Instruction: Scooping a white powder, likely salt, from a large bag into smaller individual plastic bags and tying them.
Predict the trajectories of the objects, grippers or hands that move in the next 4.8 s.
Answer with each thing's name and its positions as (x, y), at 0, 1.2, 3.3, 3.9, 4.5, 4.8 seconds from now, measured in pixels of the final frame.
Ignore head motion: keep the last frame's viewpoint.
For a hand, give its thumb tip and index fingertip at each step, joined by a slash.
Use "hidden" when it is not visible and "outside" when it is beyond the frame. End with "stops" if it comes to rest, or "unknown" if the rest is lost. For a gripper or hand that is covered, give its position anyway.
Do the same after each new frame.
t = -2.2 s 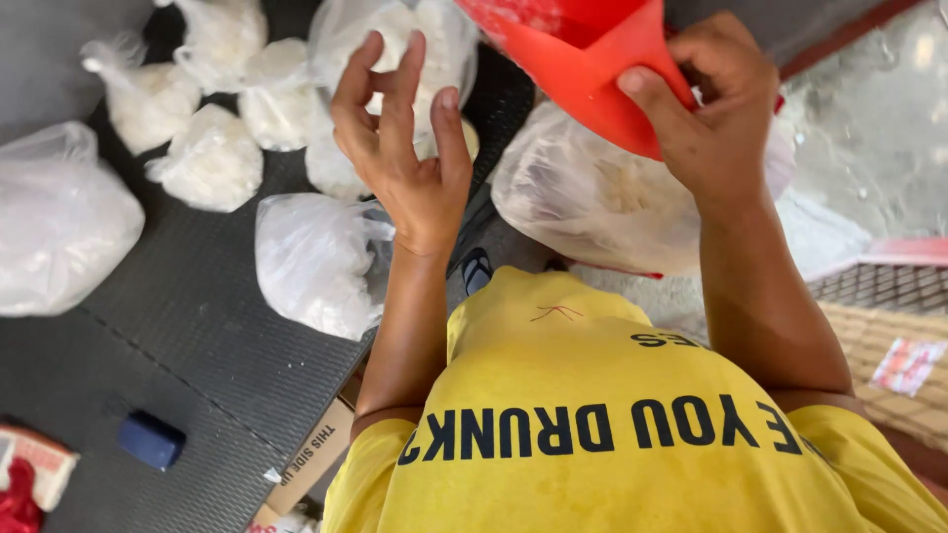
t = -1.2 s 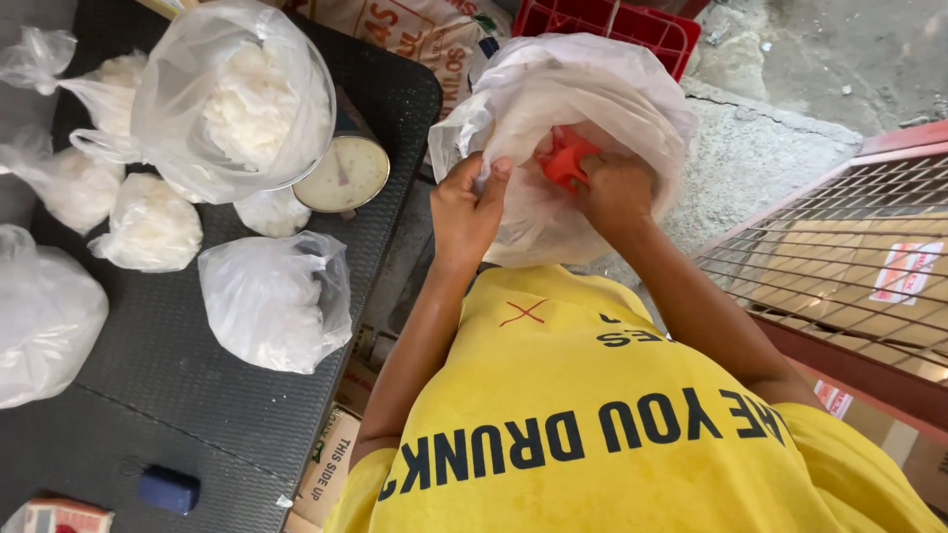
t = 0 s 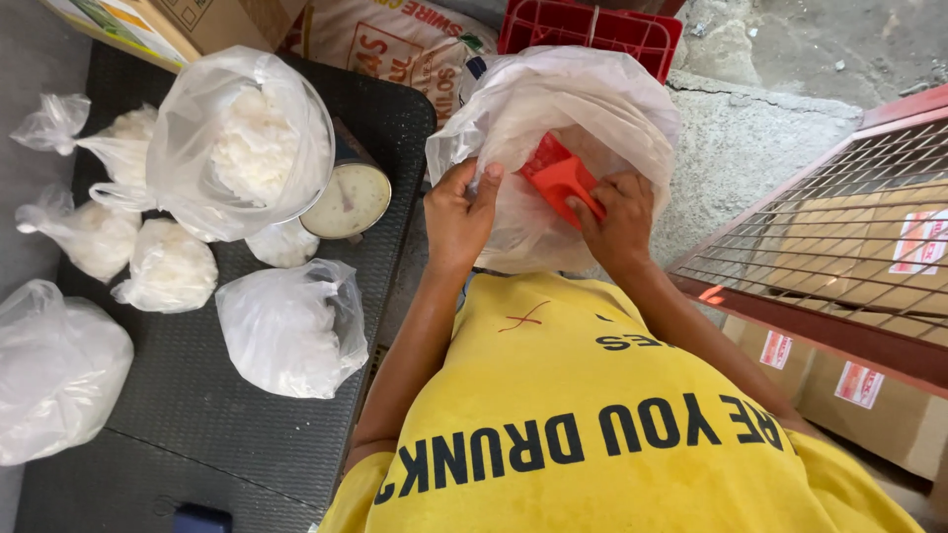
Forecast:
red plastic scoop: (560, 178) (196, 174) (163, 200) (184, 164) (551, 134) (597, 187)
large plastic sack of white powder: (555, 160) (537, 164) stops
left hand: (501, 166)/(490, 160) (177, 225)/(124, 215) (214, 213)/(160, 194) (181, 218)/(120, 207) (304, 149)/(277, 130) (444, 132)/(434, 105)
right hand: (573, 204)/(590, 199) (306, 112)/(321, 77) (263, 127)/(256, 117) (296, 114)/(289, 86) (639, 143)/(669, 155) (637, 196)/(668, 192)

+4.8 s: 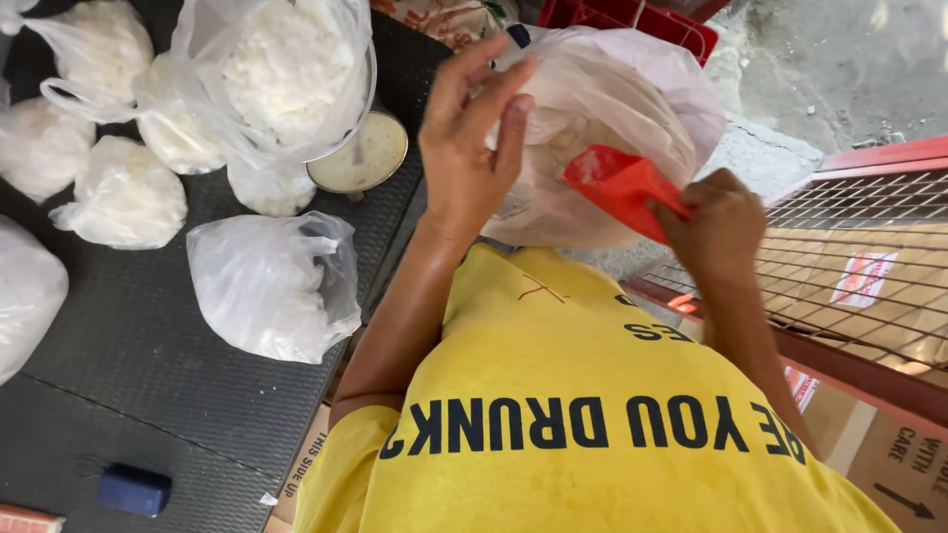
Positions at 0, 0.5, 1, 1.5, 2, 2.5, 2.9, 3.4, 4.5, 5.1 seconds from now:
red plastic scoop: (625, 188) (542, 211) (521, 206) (496, 201) stops
small plastic bag of white powder: (281, 71) (281, 71) (280, 103) (234, 120) (224, 144) (228, 138) (248, 130) (222, 131) (221, 130) (256, 117)
left hand: (522, 92)/(529, 60) (348, 154)/(319, 124) (254, 177)/(166, 129) (97, 157)/(74, 109) (279, 241)/(79, 171) (225, 119)/(207, 100) (191, 108)/(243, 109) (218, 110)/(176, 85) (193, 78)/(125, 22) (253, 93)/(244, 79)
right hand: (654, 206)/(683, 207) (536, 183)/(546, 174) (294, 81)/(283, 48) outside (326, 172)/outside (193, 92)/(171, 82) (227, 53)/(199, 58) (231, 67)/(212, 39) (249, 131)/(219, 110) (247, 78)/(252, 67)

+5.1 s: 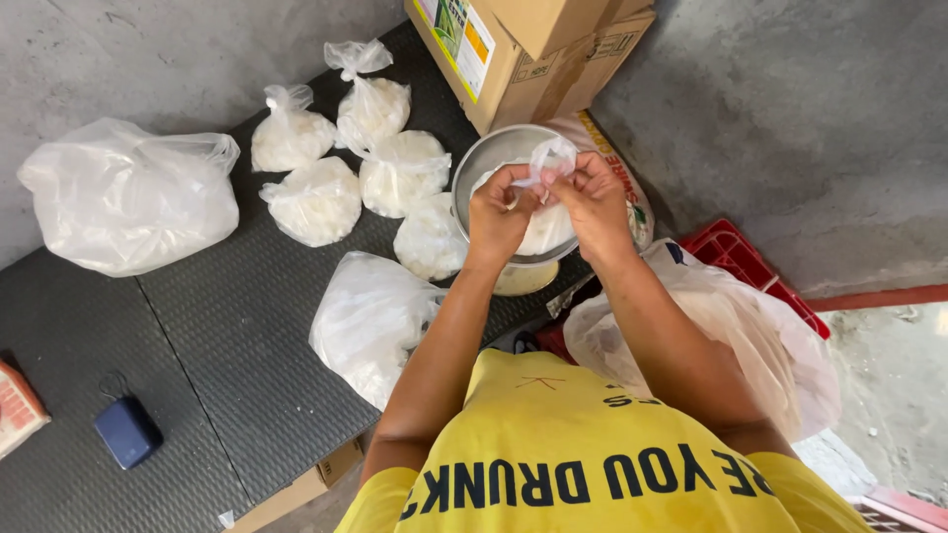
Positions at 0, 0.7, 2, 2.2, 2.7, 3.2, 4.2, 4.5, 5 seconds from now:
small plastic bag of white powder: (533, 200) (530, 198) (540, 203) (537, 208) (537, 211) (527, 220) (322, 245) (331, 241) (339, 246)
left hand: (541, 186)/(539, 173) (529, 199)/(531, 161) (478, 185)/(487, 170) (470, 196)/(478, 181) (530, 244)/(526, 183) (512, 202)/(513, 195) (290, 236)/(288, 228) (299, 247)/(298, 239) (320, 247)/(299, 242)
right hand: (549, 176)/(557, 172) (543, 196)/(537, 185) (605, 216)/(610, 209) (604, 218)/(608, 212) (554, 241)/(550, 190) (548, 206)/(538, 190) (327, 233)/(312, 222) (331, 242)/(318, 231) (330, 260)/(333, 224)

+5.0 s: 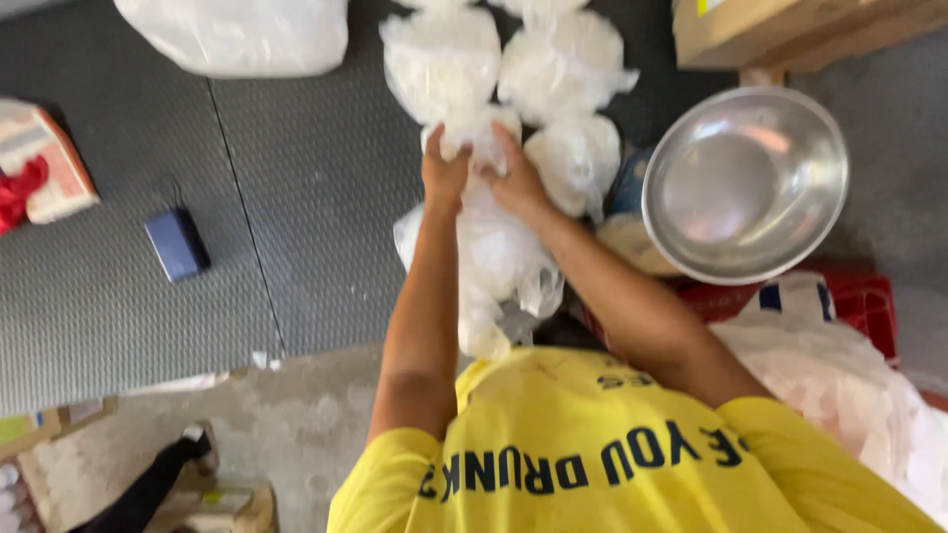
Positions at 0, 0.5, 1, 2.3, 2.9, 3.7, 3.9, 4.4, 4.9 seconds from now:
small plastic bag of white powder: (474, 138) (500, 143) stops
empty clear plastic bag: hidden hidden hidden (614, 284) (759, 352) (914, 436) outside outside outside
left hand: (470, 140)/(443, 122) (528, 312)/(535, 312) (567, 316)/(580, 299) (628, 306)/(649, 275) (639, 324)/(648, 299) (889, 386)/(892, 375) (925, 388)/(927, 382) outside (934, 371)/(937, 373)
right hand: (478, 163)/(496, 119) (558, 310)/(549, 298) (592, 320)/(590, 257) (561, 339)/(567, 309) (940, 422)/(932, 414) outside outside outside outside

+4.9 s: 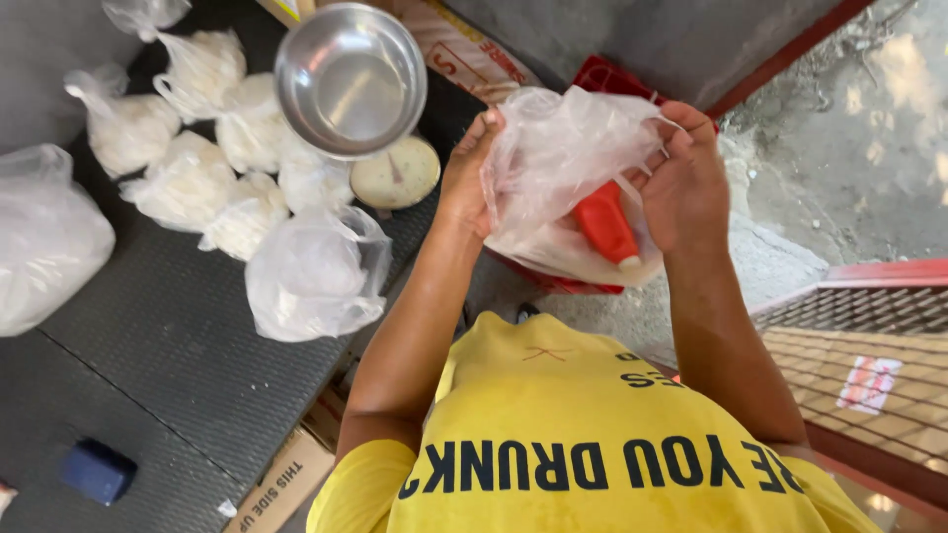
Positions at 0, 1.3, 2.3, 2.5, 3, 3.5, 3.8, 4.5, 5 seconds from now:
empty clear plastic bag: (563, 155) (369, 69) (381, 103) (353, 73) (336, 92) (339, 105) (344, 109) (344, 105) (392, 61)
left hand: (496, 116)/(507, 115) (305, 88)/(299, 72) (353, 58)/outside (301, 70)/(295, 35) (288, 110)/(285, 56) (288, 122)/(283, 83) (303, 148)/(294, 107) (301, 130)/(295, 114) (333, 88)/(248, 17)
right hand: (655, 145)/(661, 113) (427, 5)/(416, 10) (363, 30)/(349, 11) (362, 26)/outside (348, 104)/(336, 52) (383, 125)/(350, 73) (398, 109)/(338, 81) (361, 123)/(346, 127) (468, 101)/(465, 87)

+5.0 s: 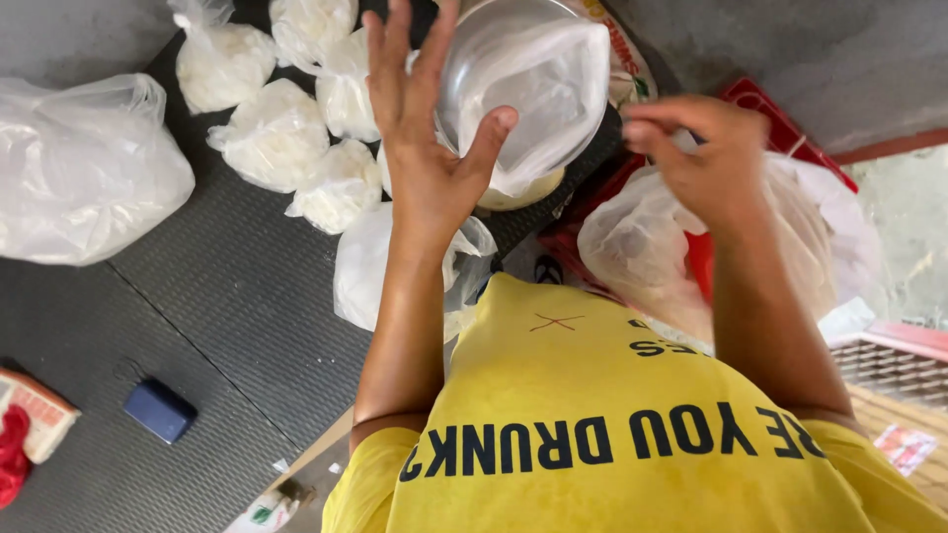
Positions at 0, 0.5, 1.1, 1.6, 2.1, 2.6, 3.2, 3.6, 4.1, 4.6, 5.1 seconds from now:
red plastic scoop: (699, 264) (699, 264) (729, 234) (768, 250) (858, 260) (840, 232) outside outside outside (898, 257) (885, 267)
large plastic sack of white powder: (711, 244) (711, 244) (758, 223) (771, 220) (837, 233) (760, 202) (807, 215) (757, 197) (788, 215) (756, 223) (793, 234)
left hand: (515, 114)/(457, 34) (748, 221)/(737, 132) (712, 186)/(692, 175) (707, 187)/(674, 137) (774, 184)/(784, 147) (671, 158)/(693, 126) (760, 173)/(740, 108) (691, 93)/(660, 93) (760, 229)/(754, 214) (779, 160)/(792, 142) (837, 158)/(838, 149)
right hand: (635, 132)/(638, 118) (875, 326)/(880, 323) (756, 254)/(777, 237) (763, 273)/(783, 248) (811, 280)/(827, 266) (783, 250)/(795, 243) (872, 252)/outside (879, 196)/(870, 197) (928, 234)/outside (767, 277)/(781, 255) (768, 297)/(783, 291)

